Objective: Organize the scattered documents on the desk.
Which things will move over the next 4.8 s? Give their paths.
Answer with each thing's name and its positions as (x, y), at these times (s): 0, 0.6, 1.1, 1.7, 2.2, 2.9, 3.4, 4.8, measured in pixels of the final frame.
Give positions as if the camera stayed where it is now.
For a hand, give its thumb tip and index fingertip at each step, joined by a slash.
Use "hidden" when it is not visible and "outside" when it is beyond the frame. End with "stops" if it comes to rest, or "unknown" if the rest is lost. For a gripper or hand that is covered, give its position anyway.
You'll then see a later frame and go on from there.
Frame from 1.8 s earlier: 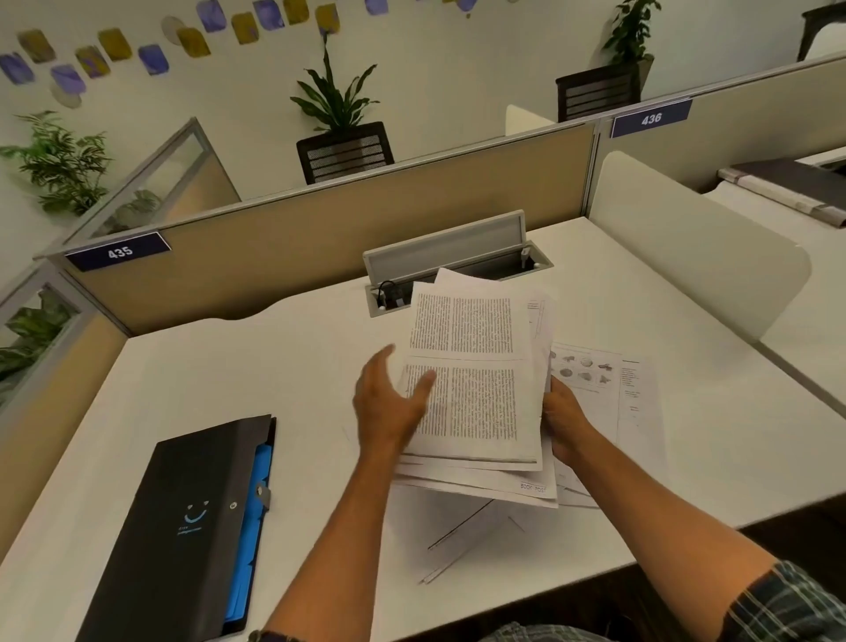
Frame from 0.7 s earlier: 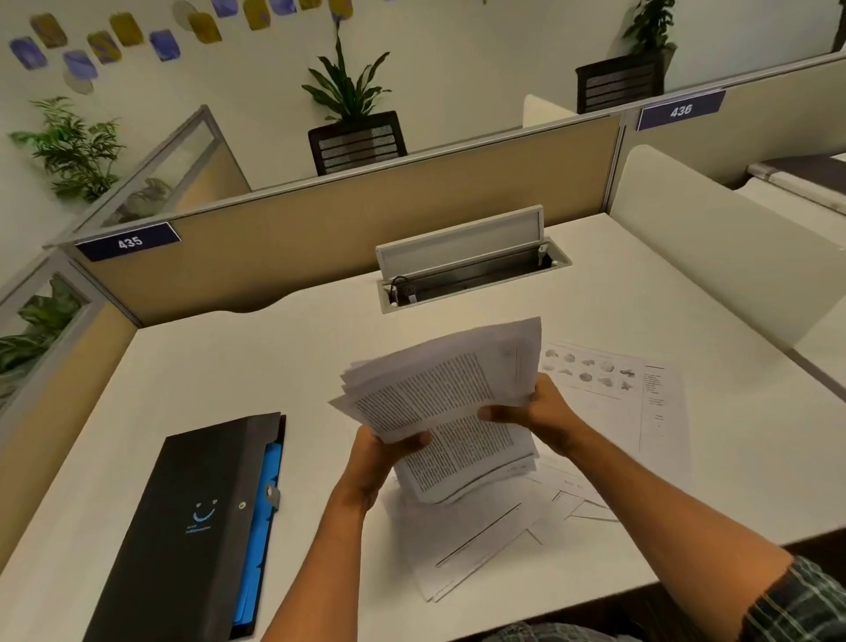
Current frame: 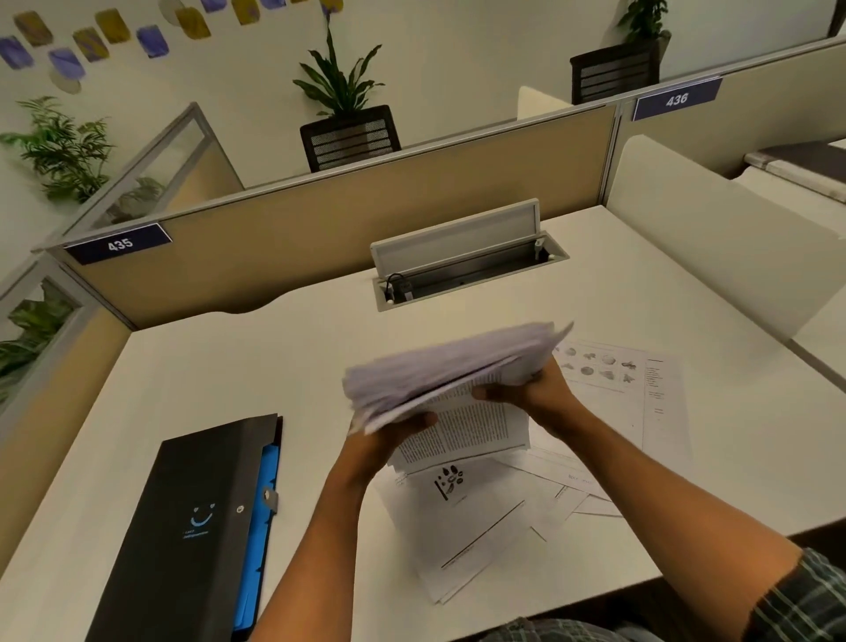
stack of printed papers: (456, 394) (457, 389) (452, 398) (409, 456) (434, 467) (465, 456) (436, 424) (378, 455)
worksheet with rows of small pictures: (598, 404) (598, 404) (598, 404) (580, 414) (503, 387) (462, 434) (437, 430) (382, 455)
sheet with two dark illustrations: (452, 500) (452, 500) (452, 500) (452, 500) (452, 500) (452, 500) (452, 500) (479, 447)
left hand: (435, 418)/(422, 389) (429, 401)/(417, 366) (423, 398)/(413, 396) (386, 445)/(375, 430) (405, 454)/(397, 435) (391, 409)/(425, 419) (420, 442)/(412, 404) (355, 456)/(342, 452)
right hand: (478, 391)/(480, 355) (486, 372)/(486, 344) (491, 386)/(496, 364) (517, 459)/(525, 429) (501, 426)/(482, 405) (483, 420)/(483, 403) (477, 426)/(474, 384) (520, 440)/(527, 450)

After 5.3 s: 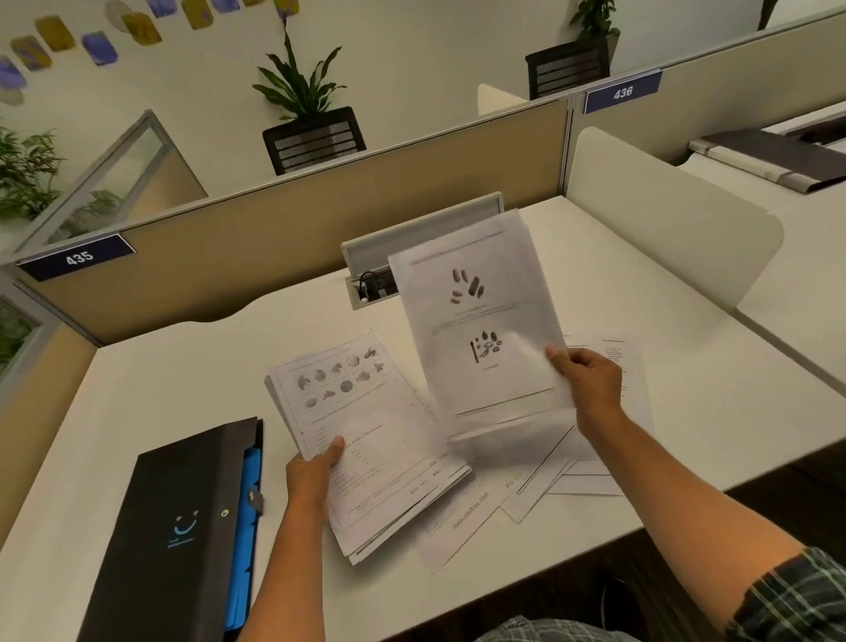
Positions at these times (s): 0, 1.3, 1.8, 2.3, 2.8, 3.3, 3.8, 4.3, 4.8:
stack of printed papers: (368, 443) (421, 361) (438, 360) (513, 337) (527, 339) (511, 353) (447, 399) (419, 412) (412, 407)
sheet with two dark illustrations: (478, 324) (395, 315) (427, 334) (519, 324) (551, 331) (530, 350) (526, 353) hidden hidden
two-column text sheet: (465, 510) (465, 510) (465, 510) (454, 468) (444, 456) (393, 397) (435, 407) (428, 414) (424, 408)
left hand: (344, 442)/(331, 438) (407, 383)/(394, 360) (392, 407)/(374, 412) (433, 460)/(363, 466) (394, 445)/(384, 448) (345, 402)/(344, 391) (401, 403)/(391, 388) (400, 424)/(386, 398) (390, 416)/(385, 412)
right hand: (546, 351)/(551, 360) (451, 357)/(453, 333) (463, 362)/(467, 357) (530, 352)/(539, 345) (543, 354)/(552, 347) (523, 364)/(532, 357) (470, 404)/(467, 393) (450, 406)/(446, 389) (506, 400)/(527, 385)

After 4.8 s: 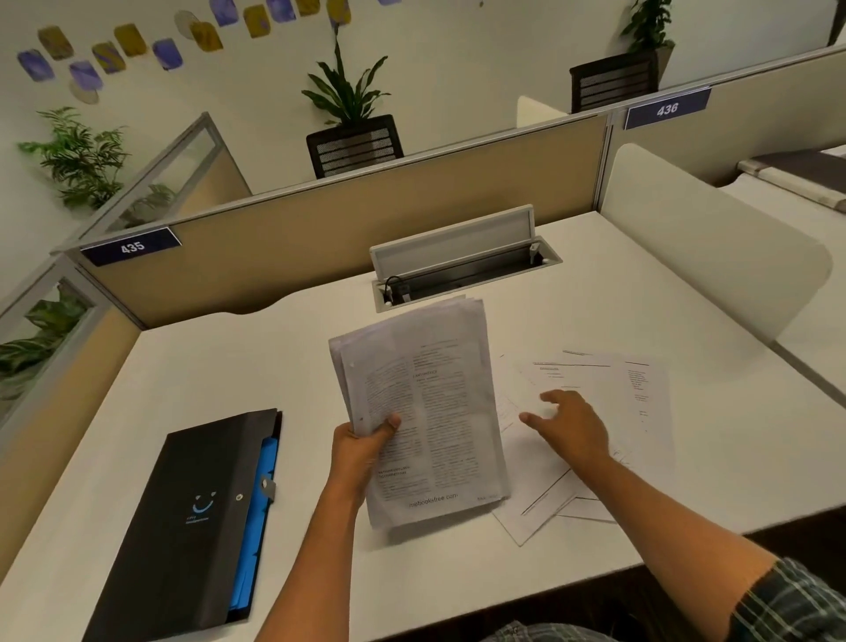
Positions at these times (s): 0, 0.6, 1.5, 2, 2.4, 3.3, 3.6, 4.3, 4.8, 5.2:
stack of printed papers: (423, 413) (407, 422) (390, 428) (433, 436) (432, 411) (429, 419) (410, 428) (399, 446) (390, 464) (437, 447)
two-column text sheet: (426, 416) (408, 424) (392, 430) hidden hidden hidden hidden hidden hidden hidden
sheet with a printed table: (531, 470) (519, 449) (539, 313) (443, 419) (432, 408) (428, 425) (411, 431) (401, 447) (391, 464) hidden
sheet with dense paragraphs: hidden hidden (538, 492) (538, 492) (538, 492) (538, 492) (528, 446) (523, 404) (456, 369) (436, 448)
left hand: (400, 420)/(396, 416) (383, 428)/(373, 426) (368, 429)/(359, 429) (392, 425)/(401, 418) (369, 400)/(398, 389) (403, 414)/(395, 410) (382, 422)/(366, 414) (372, 438)/(356, 428) (381, 434)/(369, 426) (391, 422)/(398, 432)
right hand: (519, 415)/(542, 401) (528, 437)/(571, 408) (575, 350)/(578, 355) (471, 406)/(489, 379) (463, 400)/(468, 376) (471, 385)/(467, 384) (529, 425)/(559, 397) (556, 397)/(564, 403) (507, 370)/(510, 364) (460, 410)/(461, 391)

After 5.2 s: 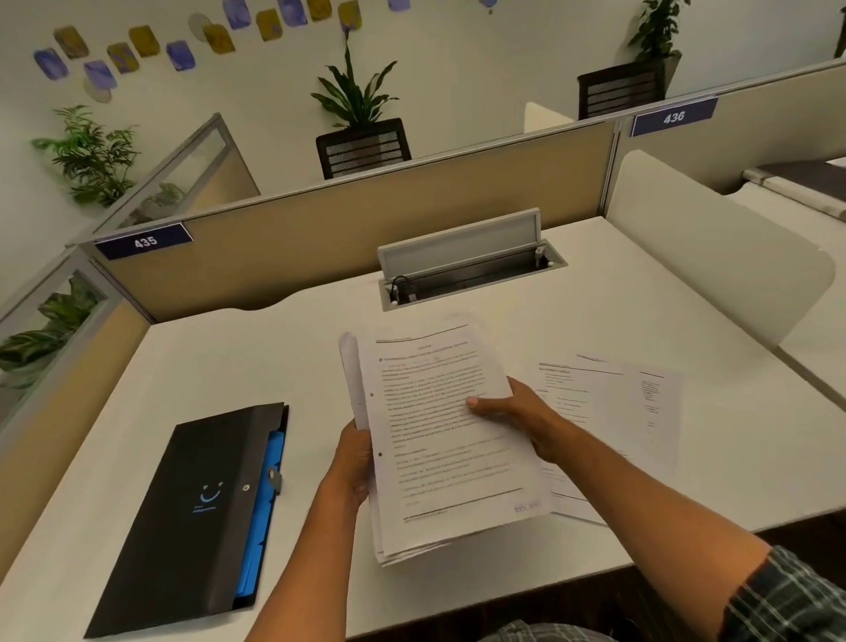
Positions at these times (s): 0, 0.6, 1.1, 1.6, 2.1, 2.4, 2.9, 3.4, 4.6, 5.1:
stack of printed papers: (443, 441) (426, 395) (433, 405) (383, 367) (417, 385) (450, 416) (449, 439) (458, 379) (435, 393) (438, 392)
sheet with dense paragraphs: (449, 430) (430, 397) (434, 405) (386, 362) (422, 379) (450, 411) (447, 440) (458, 370) (431, 380) (433, 390)
left hand: (398, 416)/(404, 425) (409, 401)/(396, 370) (415, 417)/(401, 381) (377, 395)/(364, 384) (380, 408)/(371, 391) (360, 429)/(358, 419) (395, 450)/(388, 431) (372, 405)/(375, 406) (410, 406)/(400, 384) (413, 413)/(403, 402)
right hand: (467, 404)/(467, 387) (462, 393)/(464, 365) (461, 402)/(463, 372) (482, 410)/(489, 389) (480, 400)/(487, 376) (500, 401)/(511, 377) (505, 420)/(505, 400) (510, 383)/(516, 371) (470, 389)/(468, 373) (468, 386)/(467, 376)

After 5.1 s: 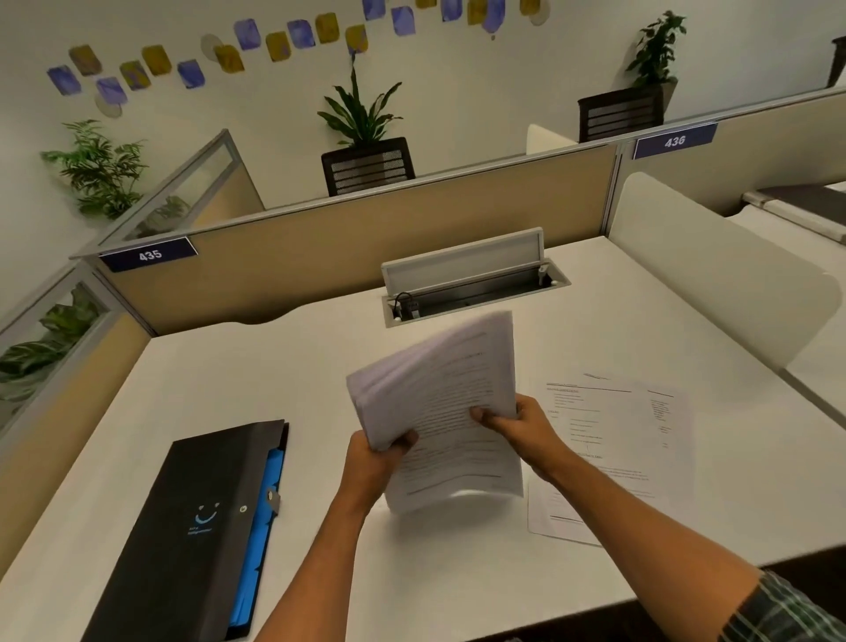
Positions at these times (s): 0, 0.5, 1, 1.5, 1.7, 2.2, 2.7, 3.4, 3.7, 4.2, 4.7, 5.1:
stack of printed papers: (443, 413) (437, 443) (425, 461) (430, 468) (432, 469) (436, 470) (441, 467) (415, 461) (405, 458) (438, 457) (454, 465) (452, 439)
sheet with dense paragraphs: (446, 417) (439, 443) (428, 461) (433, 468) (435, 469) (439, 471) (444, 468) (418, 462) (405, 458) hidden hidden hidden
printed form sheets with headings: (611, 457) (611, 457) (604, 462) (601, 464) (606, 463) (601, 463) (580, 468) (553, 396) (503, 393) (463, 454) (453, 466) (445, 441)
left hand: (417, 434)/(407, 423) (412, 449)/(403, 444) (401, 466)/(392, 461) (406, 470)/(396, 464) (407, 471)/(397, 465) (410, 473)/(400, 467) (414, 471)/(405, 464) (391, 466)/(382, 458) (395, 454)/(387, 446) (404, 449)/(405, 435) (397, 450)/(394, 462) (407, 414)/(406, 401)
right hand: (474, 408)/(472, 397) (551, 420)/(565, 406) (580, 449)/(636, 441) (580, 453)/(638, 428) (584, 452)/(661, 441) (602, 450)/(673, 437) (593, 452)/(657, 439) (576, 384)/(592, 378) (536, 371)/(546, 354) (509, 384)/(507, 402) (480, 412)/(480, 417) (491, 393)/(491, 387)

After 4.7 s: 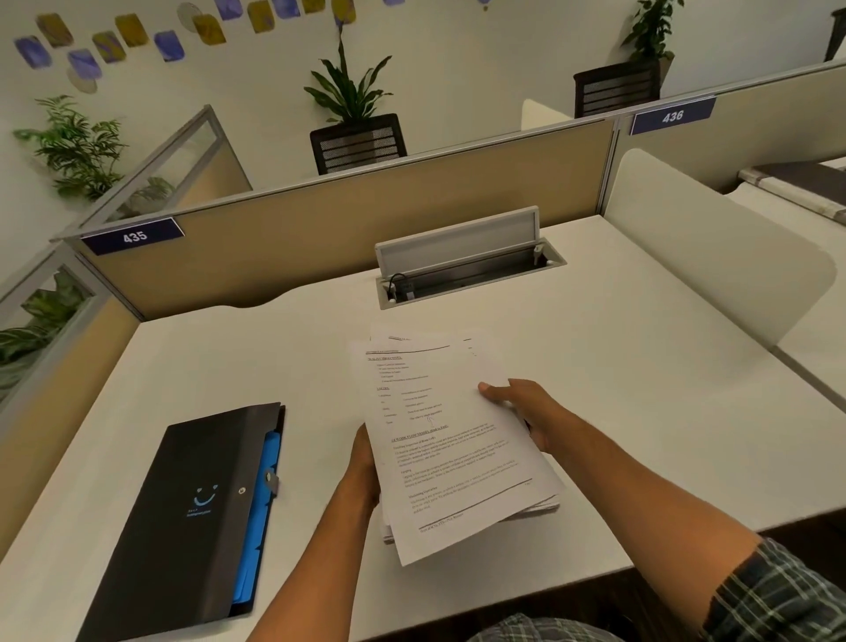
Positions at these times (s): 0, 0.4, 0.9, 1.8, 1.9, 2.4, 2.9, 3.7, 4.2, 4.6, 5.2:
stack of printed papers: (452, 443) (451, 418) (441, 383) (450, 404) (449, 403) (436, 393) (449, 404) (461, 424) (474, 365) (449, 374) (459, 429)
printed form sheets with headings: (453, 443) (445, 418) (441, 389) (450, 411) (449, 410) (436, 393) (449, 406) (461, 429) (474, 365) (449, 374) (459, 429)
left hand: (395, 430)/(393, 442) (405, 393)/(404, 382) (421, 395)/(408, 355) (401, 373)/(402, 361) (393, 373)/(399, 362) (379, 385)/(377, 380) (396, 423)/(387, 396) (412, 446)/(397, 417) (377, 401)/(385, 396) (437, 395)/(422, 378) (420, 433)/(416, 412)
right hand: (478, 392)/(478, 396) (489, 372)/(488, 367) (475, 381)/(470, 348) (488, 435)/(485, 416) (489, 429)/(486, 417) (519, 356)/(525, 330) (512, 377)/(509, 367) (514, 420)/(512, 395) (520, 386)/(524, 374) (495, 403)/(493, 384) (481, 430)/(477, 415)

